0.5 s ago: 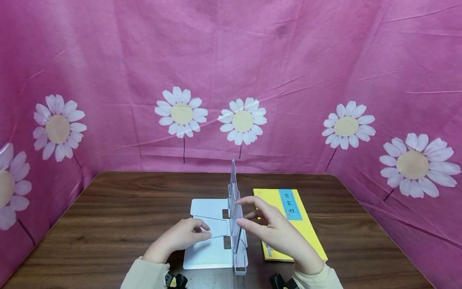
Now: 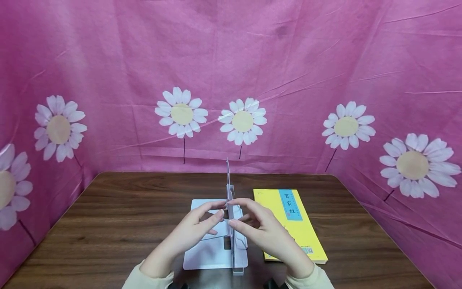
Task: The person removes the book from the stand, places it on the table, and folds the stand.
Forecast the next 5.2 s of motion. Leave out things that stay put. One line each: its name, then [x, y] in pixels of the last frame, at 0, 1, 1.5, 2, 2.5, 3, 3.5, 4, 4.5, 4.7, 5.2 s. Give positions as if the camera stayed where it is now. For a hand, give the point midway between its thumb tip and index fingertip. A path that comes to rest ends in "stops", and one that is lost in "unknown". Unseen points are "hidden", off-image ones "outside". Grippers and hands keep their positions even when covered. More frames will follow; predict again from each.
white folding book stand with unicorn print: [228, 227] [220, 226] [214, 223] [211, 223] [209, 225] [207, 226] [203, 229] [202, 231] stops
left hand: [230, 210] [218, 202] [204, 202] [195, 206] [186, 209] [182, 219] [176, 230] [169, 238] stops
right hand: [233, 216] [220, 229] [218, 240] [221, 241] [233, 234] [235, 240] stops

